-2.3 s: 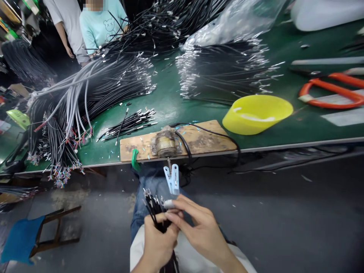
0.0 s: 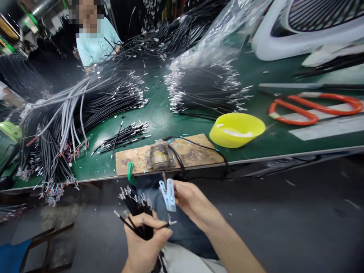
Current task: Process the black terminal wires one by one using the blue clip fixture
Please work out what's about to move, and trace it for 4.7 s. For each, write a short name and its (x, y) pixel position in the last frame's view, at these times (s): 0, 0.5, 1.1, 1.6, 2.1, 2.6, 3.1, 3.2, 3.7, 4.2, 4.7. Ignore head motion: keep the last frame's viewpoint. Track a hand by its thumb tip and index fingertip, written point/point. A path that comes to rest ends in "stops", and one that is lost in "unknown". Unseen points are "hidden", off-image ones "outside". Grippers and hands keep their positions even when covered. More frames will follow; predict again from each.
bundle of black terminal wires: (143, 224) (148, 217) (145, 229) (150, 232) (151, 231) (151, 226) (147, 226) (147, 226) (146, 226) (149, 227) (147, 229)
left hand: (171, 224)/(167, 231) (172, 216)/(170, 223) (166, 232)/(160, 237) (164, 226)/(164, 233) (164, 223)/(163, 233) (176, 234)/(177, 239) (166, 227)/(164, 234) (166, 224)/(163, 231) (162, 215)/(160, 226) (164, 220)/(162, 229) (173, 228)/(170, 231)
right hand: (169, 184)/(167, 198) (168, 180)/(157, 187) (174, 225)/(168, 229) (170, 217)/(168, 228) (168, 221)/(167, 227) (178, 222)/(173, 226) (176, 213)/(169, 214) (176, 218)/(167, 213) (167, 217)/(166, 226) (168, 216)/(168, 222) (171, 195)/(172, 206)

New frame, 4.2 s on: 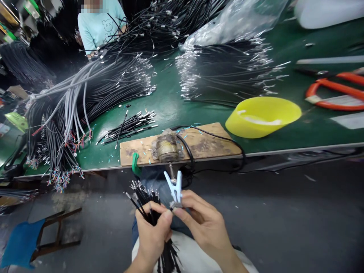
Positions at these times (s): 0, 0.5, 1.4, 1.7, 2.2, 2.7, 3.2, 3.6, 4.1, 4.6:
bundle of black terminal wires: (153, 217) (151, 218) (149, 222) (155, 233) (149, 237) (151, 234) (149, 230) (149, 215) (152, 209) (152, 222)
left hand: (168, 211)/(166, 218) (177, 218)/(175, 222) (166, 221)/(162, 228) (164, 224)/(165, 235) (172, 232)/(171, 241) (171, 227)/(174, 234) (171, 222)/(173, 230) (174, 211)/(176, 215) (175, 209)/(177, 213) (169, 213)/(169, 206)
right hand: (173, 207)/(173, 213) (178, 186)/(177, 197) (182, 200)/(178, 210) (181, 215)/(181, 224) (182, 217)/(180, 224) (181, 221)/(178, 224) (186, 217)/(181, 223) (178, 174)/(161, 183) (172, 173)/(172, 188) (182, 203)/(187, 221)

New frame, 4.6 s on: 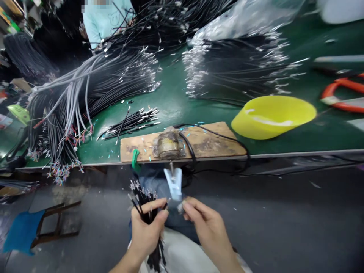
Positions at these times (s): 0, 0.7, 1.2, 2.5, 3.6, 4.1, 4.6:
bundle of black terminal wires: (149, 218) (157, 234) (153, 236) (157, 233) (149, 217) (149, 206) (151, 211)
left hand: (166, 210)/(167, 203) (179, 233)/(177, 220) (165, 222)/(168, 232) (167, 223)/(171, 234) (175, 217)/(175, 220) (173, 204)/(171, 209) (174, 214)/(173, 215)
right hand: (180, 200)/(184, 218) (169, 225)/(170, 237) (174, 224)/(180, 245) (175, 211)/(175, 227) (175, 180)/(177, 194) (169, 169)/(170, 186) (185, 175)/(186, 194)

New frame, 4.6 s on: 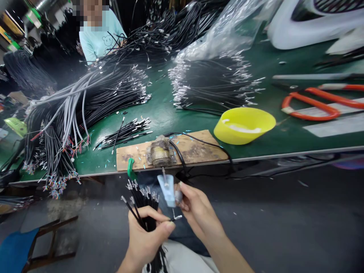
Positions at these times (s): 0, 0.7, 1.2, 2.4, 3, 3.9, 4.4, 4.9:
bundle of black terminal wires: (148, 220) (156, 239) (152, 241) (158, 243) (148, 232) (147, 221) (149, 224) (153, 229)
left hand: (171, 221)/(170, 223) (177, 235)/(176, 234) (164, 229)/(165, 233) (172, 229)/(177, 253) (166, 225)/(171, 235) (166, 216)/(167, 221) (170, 218)/(170, 226) (162, 216)/(170, 237)
right hand: (177, 181)/(181, 201) (168, 223)/(168, 238) (168, 221)/(175, 240) (175, 220)/(178, 232) (176, 216)/(174, 221) (166, 177)/(161, 187) (179, 177)/(167, 188) (171, 220)/(169, 223)

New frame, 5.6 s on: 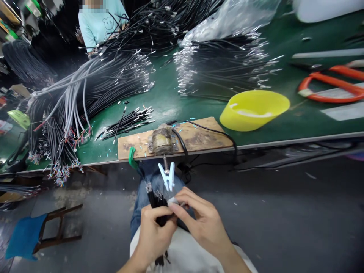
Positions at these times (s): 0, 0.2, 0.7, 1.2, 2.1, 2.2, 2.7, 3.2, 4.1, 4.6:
bundle of black terminal wires: (160, 218) (154, 217) (154, 217) (157, 217) (157, 220) (156, 219) (155, 218) (156, 221) (156, 218) (147, 211)
left hand: (174, 215)/(184, 223) (172, 215)/(171, 215) (168, 208)/(168, 220) (165, 206)/(169, 223) (174, 215)/(175, 218) (173, 214)/(176, 218) (171, 209)/(172, 216) (169, 210)/(174, 220) (176, 217)/(172, 221) (170, 211)/(169, 215)
right hand: (171, 200)/(172, 212) (174, 200)/(172, 213) (174, 202)/(175, 215) (178, 197)/(171, 204) (182, 200)/(177, 208) (179, 198)/(176, 206) (177, 199)/(177, 212) (183, 197)/(182, 204) (176, 204)/(177, 213) (173, 200)/(168, 204)

